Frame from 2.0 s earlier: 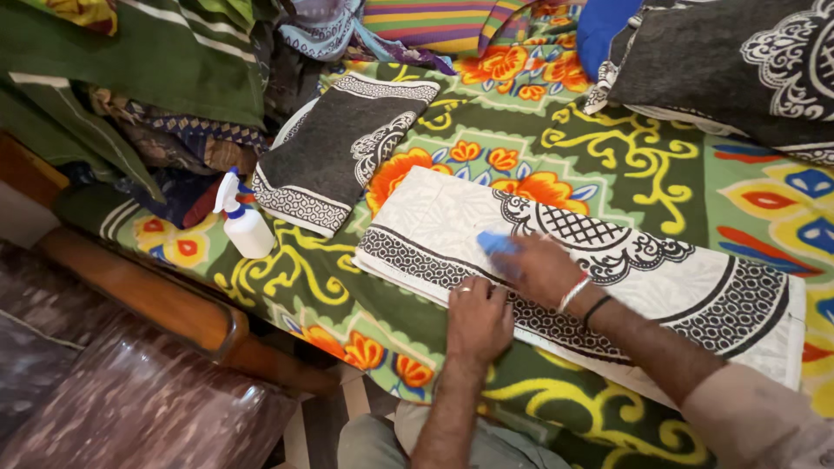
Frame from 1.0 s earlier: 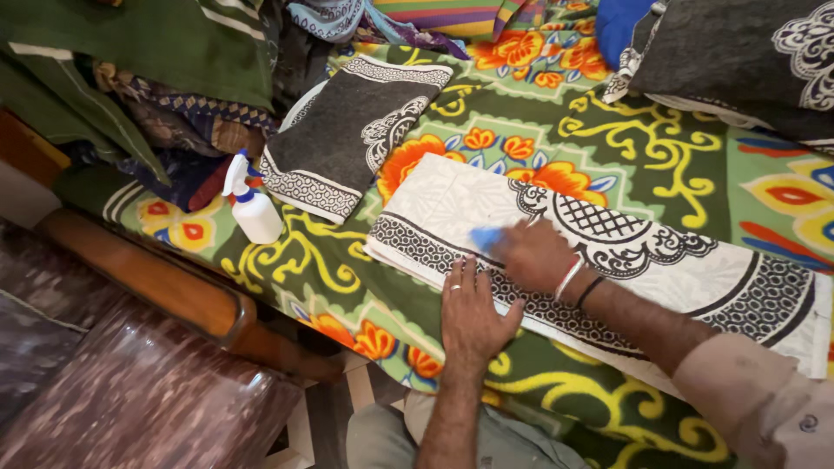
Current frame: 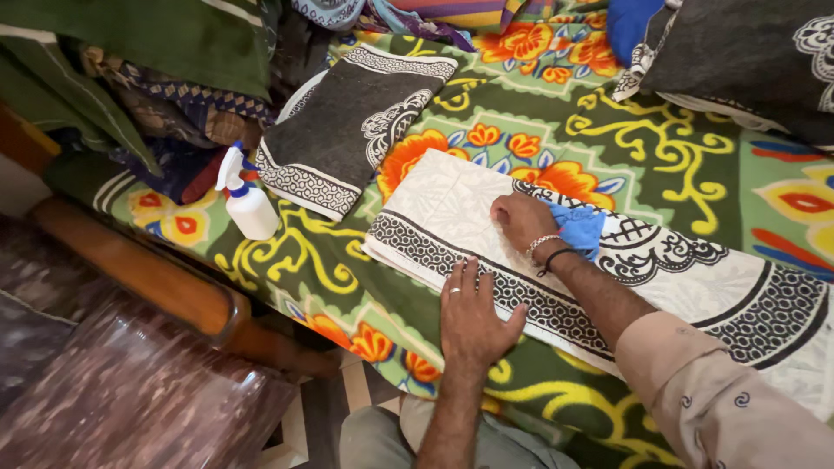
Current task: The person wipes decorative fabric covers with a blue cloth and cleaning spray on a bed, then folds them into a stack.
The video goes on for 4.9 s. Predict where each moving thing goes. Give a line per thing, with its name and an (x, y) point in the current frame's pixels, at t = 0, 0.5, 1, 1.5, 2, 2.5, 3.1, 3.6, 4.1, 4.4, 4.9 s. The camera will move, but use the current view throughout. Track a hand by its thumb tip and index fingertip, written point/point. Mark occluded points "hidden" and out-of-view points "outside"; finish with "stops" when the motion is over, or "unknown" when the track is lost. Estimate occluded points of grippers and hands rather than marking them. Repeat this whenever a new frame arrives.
blue cloth: (576, 228) (576, 228) (553, 224) (525, 223) (527, 200) (471, 219) (468, 243) (472, 213) (425, 220) (379, 239) (412, 174)
left hand: (523, 308)/(488, 272) (521, 309)/(489, 275) (519, 305)/(486, 272) (496, 299)/(481, 279) (494, 296)/(481, 278) (490, 293)/(477, 277) (466, 275)/(460, 269) (466, 281)/(436, 244) (462, 278)/(433, 243) (461, 275)/(432, 235) (457, 280)/(428, 243)
right hand: (499, 214)/(496, 215) (624, 148)/(613, 166) (537, 259)/(538, 216) (524, 236)/(507, 215) (529, 222)/(514, 205) (481, 241)/(464, 229) (481, 269)/(464, 252) (473, 250)/(457, 230) (437, 246)/(424, 226) (399, 252)/(380, 249) (430, 195)/(417, 185)

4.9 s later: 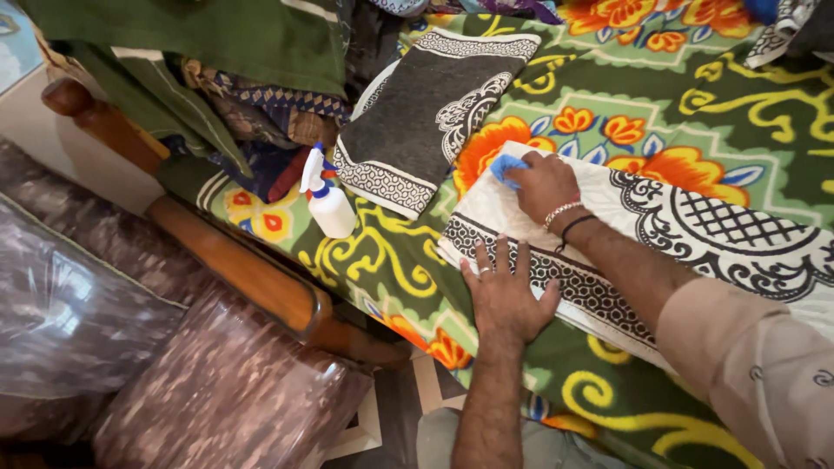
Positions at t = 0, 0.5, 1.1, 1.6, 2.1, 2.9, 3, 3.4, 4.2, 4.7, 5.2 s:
blue cloth: (508, 168) (503, 200) (504, 159) (569, 150) (585, 181) (711, 196) (693, 198) (664, 232) (767, 278) outside outside
left hand: (555, 284)/(520, 241) (539, 258)/(508, 237) (517, 247)/(505, 214) (542, 249)/(514, 211) (544, 256)/(518, 204) (586, 272)/(570, 228) (592, 271)/(574, 226) (606, 275)/(585, 228) (615, 294)/(627, 256) (653, 300)/(636, 256) (755, 338)/(744, 289)
right hand: (520, 185)/(505, 175) (517, 217)/(495, 195) (510, 169)/(491, 166) (573, 170)/(564, 151) (598, 203)/(579, 187) (703, 225)/(694, 199) (685, 229)/(672, 203) (663, 264)/(656, 227) (772, 312)/(762, 280) outside outside

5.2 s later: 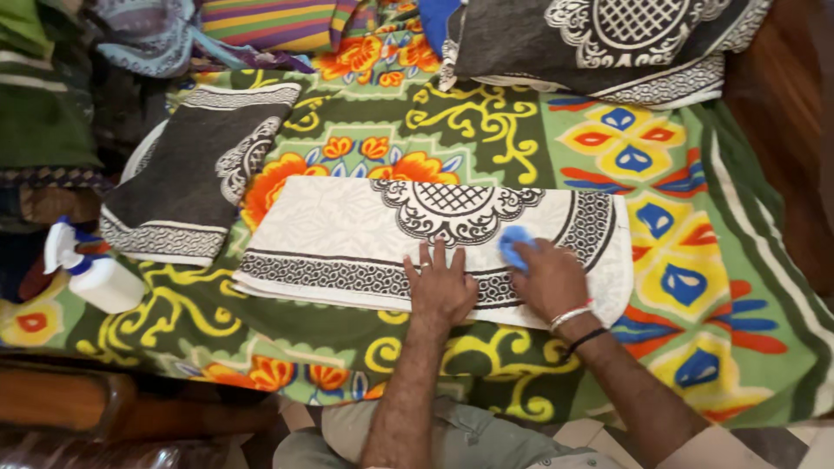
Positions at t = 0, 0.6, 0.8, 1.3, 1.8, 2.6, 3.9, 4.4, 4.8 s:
blue cloth: (516, 245) (513, 264) (558, 257) (578, 239) (523, 251) (557, 213) (564, 182) (607, 187) (496, 197)
left hand: (470, 276)/(458, 245) (490, 266)/(468, 233) (493, 267)/(470, 234) (501, 272)/(468, 235) (503, 273)/(471, 233) (503, 273)/(469, 233) (502, 254)/(479, 220) (500, 248)/(480, 198) (478, 252)/(460, 218)
right hand: (512, 271)/(513, 246) (516, 295)/(510, 270) (558, 279)/(559, 258) (582, 265)/(582, 240) (530, 275)/(525, 248) (550, 232)/(553, 207) (556, 196)/(557, 178) (604, 208)/(605, 185) (489, 217)/(488, 194)

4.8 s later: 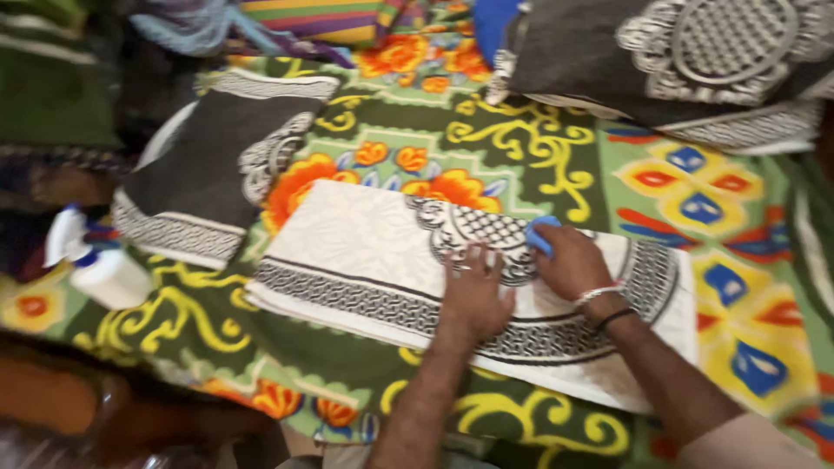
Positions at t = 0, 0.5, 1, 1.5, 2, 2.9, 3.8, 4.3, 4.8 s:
blue cloth: (541, 233) (401, 220) (326, 227) (319, 233) (343, 207) (377, 163) (650, 290) (649, 291) (762, 198)
white fabric cover with black pattern: (469, 279) (469, 279) (469, 279) (469, 279) (469, 279) (469, 279) (469, 279) (464, 282) (507, 174)
left hand: (514, 292)/(497, 251) (526, 307)/(504, 258) (524, 293)/(514, 256) (493, 276)/(486, 250) (389, 267)/(383, 244) (395, 273)/(381, 241) (375, 260)/(364, 238) (332, 197)/(340, 188) (236, 66)/(239, 60)
right hand: (530, 254)/(531, 227) (408, 231)/(401, 203) (337, 241)/(321, 217) (331, 247)/(319, 225) (349, 228)/(344, 211) (387, 170)/(379, 161) (640, 276)/(656, 251) (657, 268)/(654, 257) (794, 150)/(791, 137)

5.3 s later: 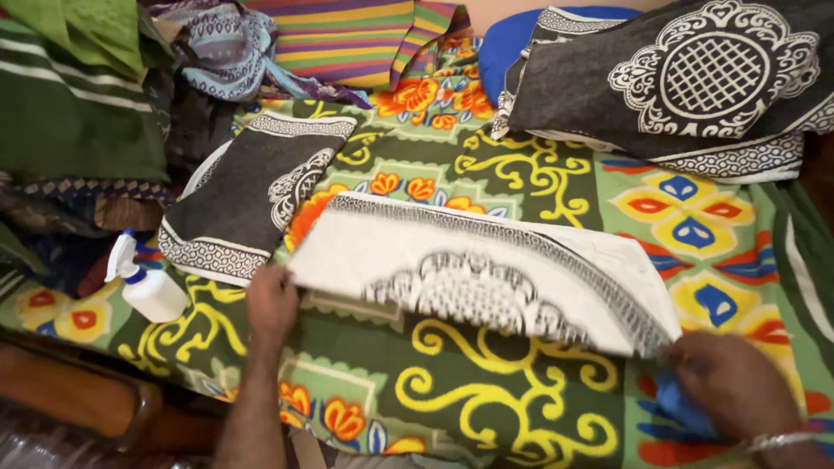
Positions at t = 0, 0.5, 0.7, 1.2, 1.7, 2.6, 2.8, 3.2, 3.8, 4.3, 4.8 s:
blue cloth: (683, 401) (618, 364) (485, 319) (572, 325) (526, 335) (549, 315) (582, 319) (530, 315) (578, 290) (579, 280) (583, 271)
white fabric cover with black pattern: (482, 271) (484, 288) stops
left hand: (289, 276)/(288, 272) (345, 296)/(352, 286) (463, 300)/(466, 279) (486, 317)/(485, 282) (505, 321)/(485, 280) (515, 329)/(485, 287) (513, 327)/(485, 284) (510, 327)/(484, 285) (514, 329)/(485, 285) (511, 334)/(483, 291) (509, 333)/(483, 293)
right hand: (673, 361)/(669, 351) (624, 328)/(629, 316) (495, 320)/(496, 301) (581, 346)/(577, 318) (535, 358)/(525, 333) (557, 336)/(550, 317) (581, 339)/(583, 320) (553, 341)/(545, 314) (578, 307)/(582, 284) (588, 300)/(585, 272) (597, 284)/(596, 254)

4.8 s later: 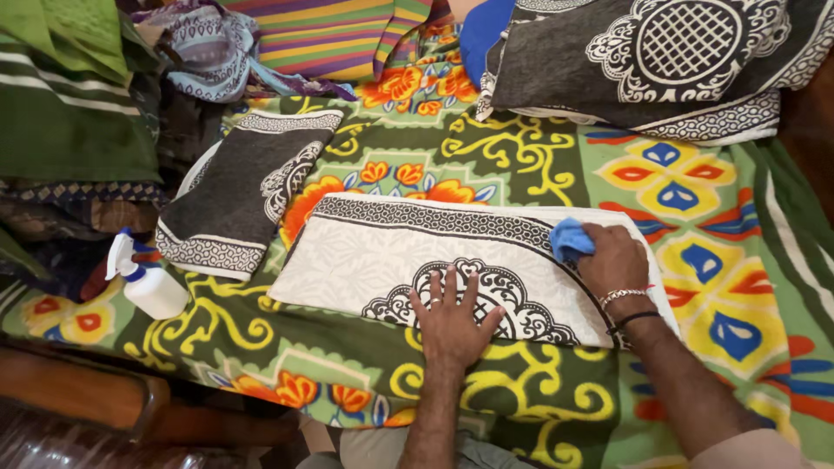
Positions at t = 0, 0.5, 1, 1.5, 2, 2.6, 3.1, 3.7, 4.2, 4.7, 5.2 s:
blue cloth: (571, 241) (567, 235) (581, 223) (568, 225) (530, 235) (473, 263) (482, 237) (464, 233) (452, 227) (435, 237) (423, 239)
left hand: (501, 309)/(473, 272) (502, 308)/(473, 273) (499, 307)/(471, 272) (497, 307)/(469, 274) (497, 308)/(468, 275) (473, 307)/(458, 282) (467, 308)/(451, 285) (437, 307)/(411, 282) (427, 307)/(396, 286) (412, 311)/(398, 296) (414, 312)/(399, 294)
right hand: (585, 252)/(581, 223) (582, 256)/(577, 224) (595, 241)/(586, 211) (580, 241)/(572, 212) (534, 256)/(529, 226) (492, 273)/(470, 257) (494, 247)/(481, 232) (475, 244)/(463, 228) (459, 241)/(446, 222) (447, 251)/(435, 235) (443, 254)/(423, 243)

